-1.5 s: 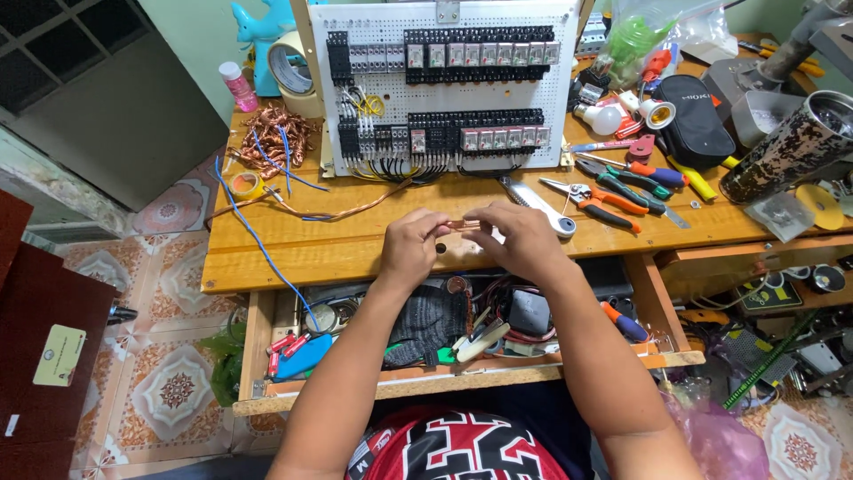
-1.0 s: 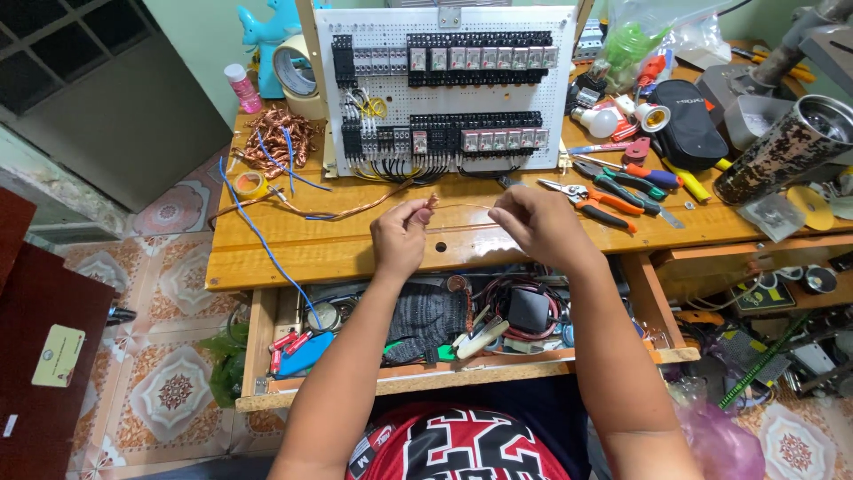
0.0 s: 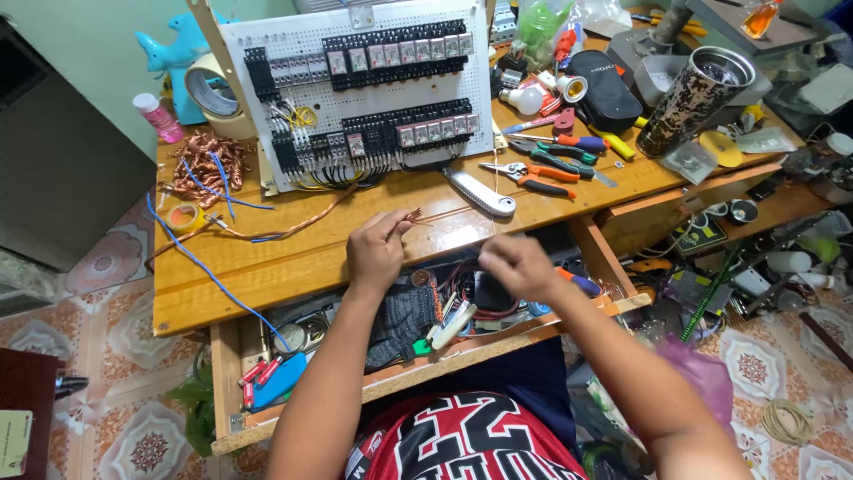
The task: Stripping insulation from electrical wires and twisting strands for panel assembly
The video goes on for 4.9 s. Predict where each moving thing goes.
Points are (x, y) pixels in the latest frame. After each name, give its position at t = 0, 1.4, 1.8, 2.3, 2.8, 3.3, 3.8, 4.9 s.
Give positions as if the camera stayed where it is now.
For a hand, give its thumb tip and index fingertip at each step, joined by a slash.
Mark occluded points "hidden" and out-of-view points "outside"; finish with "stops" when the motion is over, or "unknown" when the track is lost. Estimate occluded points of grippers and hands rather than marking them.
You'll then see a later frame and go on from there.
small bundle of bare copper wire: (411, 216) (418, 218) (420, 221) (415, 220) (408, 213) (381, 203) (393, 219) (383, 215)
left hand: (411, 223)/(412, 216) (415, 221)/(421, 219) (416, 227)/(428, 216) (411, 227)/(423, 215) (405, 222)/(416, 212) (384, 207)/(391, 199) (404, 229)/(403, 213) (390, 207)/(380, 193)
right hand: (483, 256)/(482, 261) (455, 221)/(441, 202) (431, 212)/(434, 209) (418, 204)/(422, 203) (413, 198)/(418, 196) (400, 206)/(396, 207) (402, 225)/(410, 228) (420, 241)/(417, 234)

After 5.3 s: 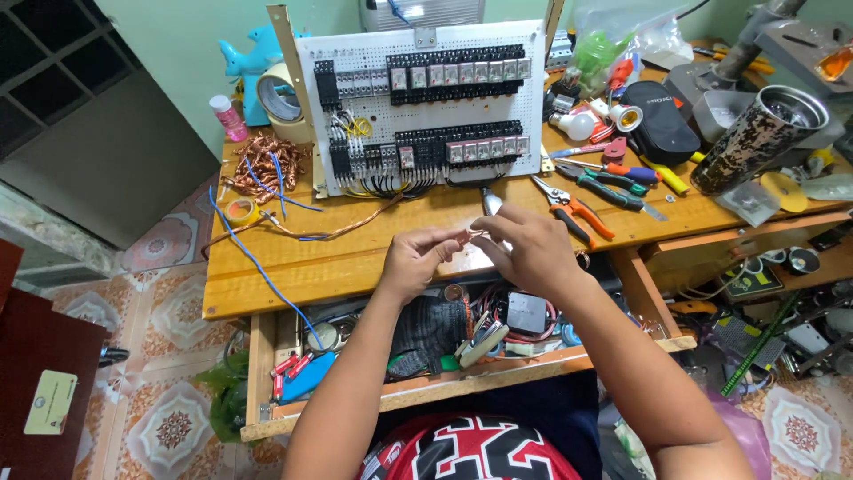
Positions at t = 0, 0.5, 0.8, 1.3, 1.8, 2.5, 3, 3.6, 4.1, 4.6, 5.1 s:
small bundle of bare copper wire: (468, 235) (472, 253) (470, 253) (436, 223) (415, 213) (412, 215) (452, 233) (465, 243) (466, 247) (447, 223) (467, 250)
left hand: (461, 241)/(461, 225) (471, 267)/(473, 247) (469, 259)/(473, 245) (440, 231)/(443, 220) (420, 218)/(421, 205) (425, 219)/(429, 213) (458, 241)/(457, 232) (458, 240)/(462, 234) (463, 243)/(465, 236) (438, 229)/(441, 225) (461, 244)/(462, 241)
right hand: (475, 239)/(478, 230) (473, 257)/(481, 248) (472, 255)/(478, 249) (470, 210)/(461, 200) (455, 243)/(446, 233) (456, 260)/(443, 253) (466, 258)/(463, 245) (468, 245)/(465, 232) (488, 249)/(484, 250) (472, 238)/(473, 238) (472, 224)/(476, 221)

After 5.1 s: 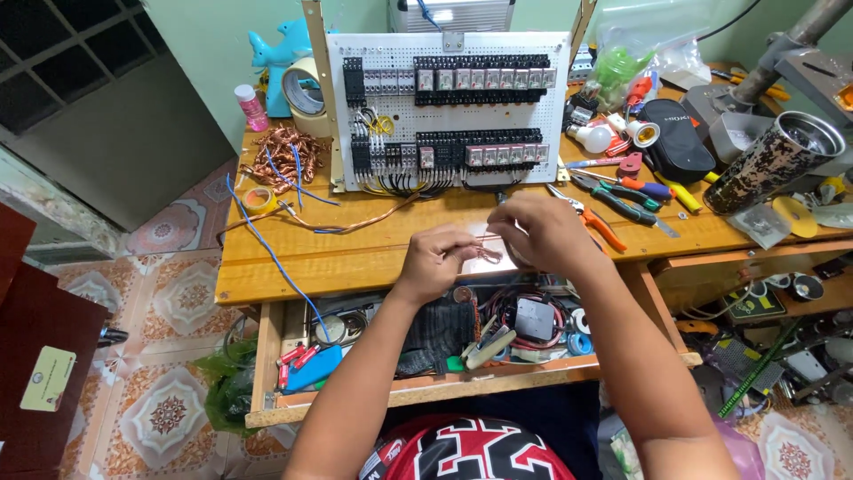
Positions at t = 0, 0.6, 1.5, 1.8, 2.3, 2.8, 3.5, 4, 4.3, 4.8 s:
small bundle of bare copper wire: (485, 253) (430, 207) (455, 225) (433, 205) (478, 259) (466, 237) (449, 221) (475, 250) (464, 246) (465, 248)
left hand: (479, 246)/(480, 244) (423, 208)/(422, 208) (447, 232)/(446, 220) (428, 212)/(423, 204) (472, 261)/(473, 250) (460, 236)/(465, 220) (449, 224)/(446, 215) (466, 249)/(467, 250) (460, 242)/(466, 237) (475, 258)/(472, 243)
right hand: (492, 227)/(497, 225) (450, 258)/(457, 263) (488, 216)/(484, 216) (457, 245)/(451, 243) (491, 221)/(491, 227) (475, 228)/(477, 227) (457, 244)/(458, 254) (484, 244)/(483, 254) (475, 245)/(472, 227) (478, 230)/(476, 241)

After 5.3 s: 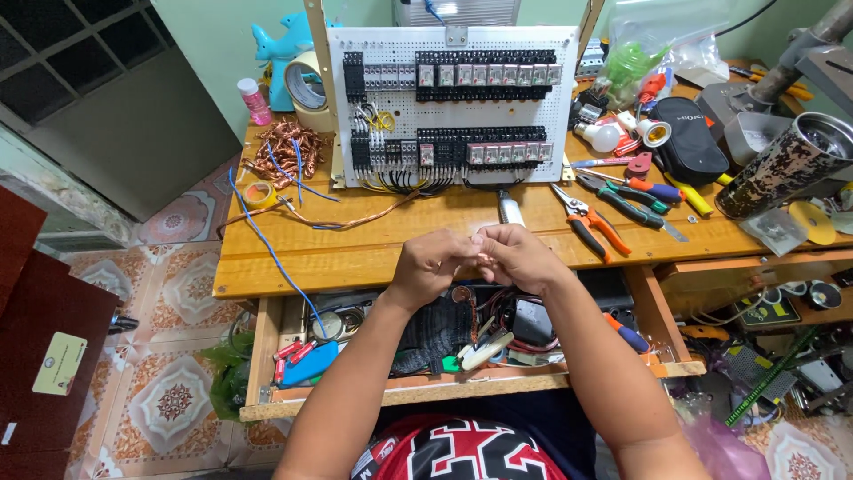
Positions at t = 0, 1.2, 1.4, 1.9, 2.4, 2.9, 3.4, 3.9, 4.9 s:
small bundle of bare copper wire: (477, 256) (474, 253) (476, 253) (475, 242) (461, 237) (297, 114) (282, 125) hidden hidden
bunch of blue insulation strips: (299, 172) (299, 172) (299, 172) (299, 172) (299, 172) (299, 172) (299, 172) (299, 172) (301, 135)
left hand: (479, 254)/(478, 258) (476, 252)/(473, 249) (479, 257)/(476, 256) (474, 242)/(475, 244) (476, 236)/(471, 230) (301, 116)/(294, 117) (281, 125)/(275, 119) (308, 170)/(291, 165) (319, 169)/(295, 168)
right hand: (473, 240)/(480, 256) (472, 237)/(474, 244) (472, 240)/(475, 252) (472, 234)/(472, 231) (475, 225)/(485, 211) (470, 231)/(474, 214) (464, 241)/(466, 223) (463, 245)/(465, 228) (460, 251)/(464, 233)

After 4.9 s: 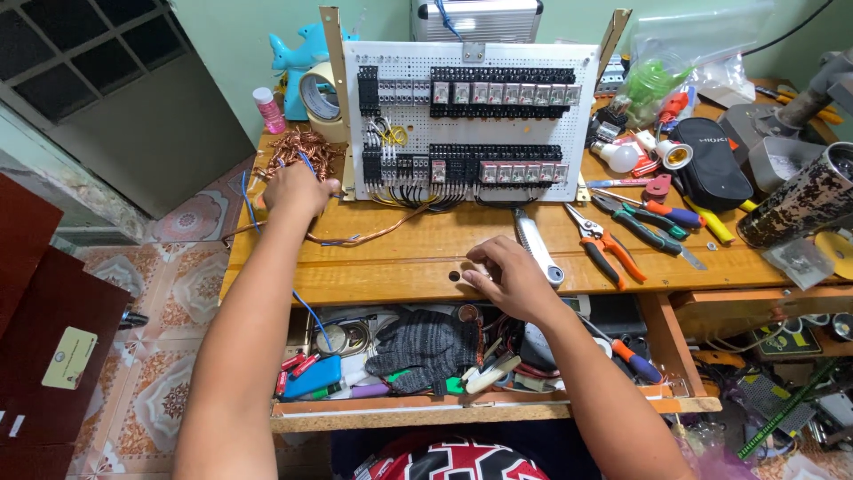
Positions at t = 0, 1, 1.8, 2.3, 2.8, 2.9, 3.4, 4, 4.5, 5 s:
bunch of blue insulation strips: (308, 164) (304, 167) (186, 128) hidden hidden hidden hidden hidden hidden hidden
short twisted copper cable with lug: (244, 229) (244, 229) (244, 229) (244, 229) (247, 224) (250, 228) (257, 233) (196, 194) (292, 124) (315, 188)
left hand: (328, 184)/(305, 182) (334, 198)/(314, 189) (207, 154)/(206, 151) (244, 210)/(234, 211) (255, 236)/(249, 231) (253, 236)/(248, 233) (242, 236)/(238, 240) (176, 197)/(172, 192) (281, 135)/(283, 131) (323, 140)/(321, 134)

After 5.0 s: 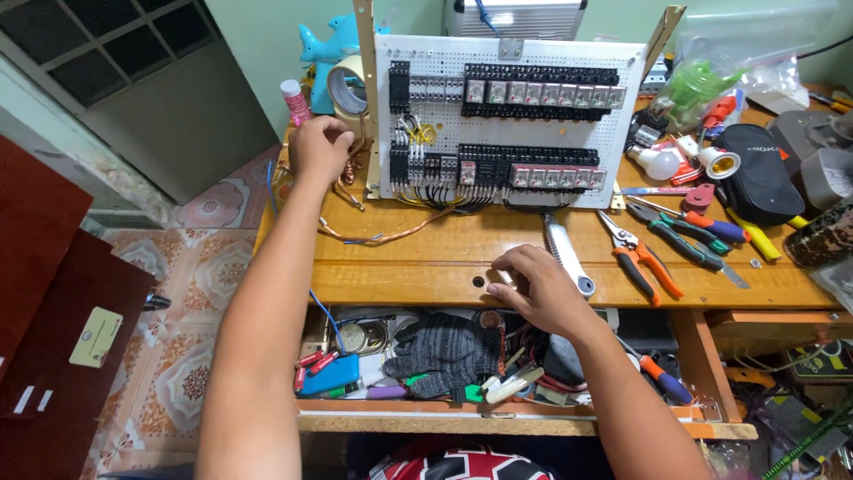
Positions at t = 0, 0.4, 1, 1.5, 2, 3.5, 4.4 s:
long twisted copper cable with lug: (386, 239) (385, 238) (257, 150) (312, 141) (328, 165) (330, 183) (330, 183)
long blue insulation strip: (311, 292) (311, 292) (311, 292) (311, 292) (311, 292) (231, 290) (152, 332)
left hand: (351, 137)/(348, 131) (342, 249)/(344, 233) (221, 146)/(224, 150) (311, 148)/(306, 155) (338, 179)/(331, 165) (246, 239)/(237, 225) (168, 332)/(159, 323)
right hand: (490, 290)/(495, 269) (488, 290)/(493, 271) (486, 288)/(492, 271) (487, 289)/(493, 270) (487, 289)/(494, 271) (484, 286)/(486, 270) (345, 241)/(349, 242)

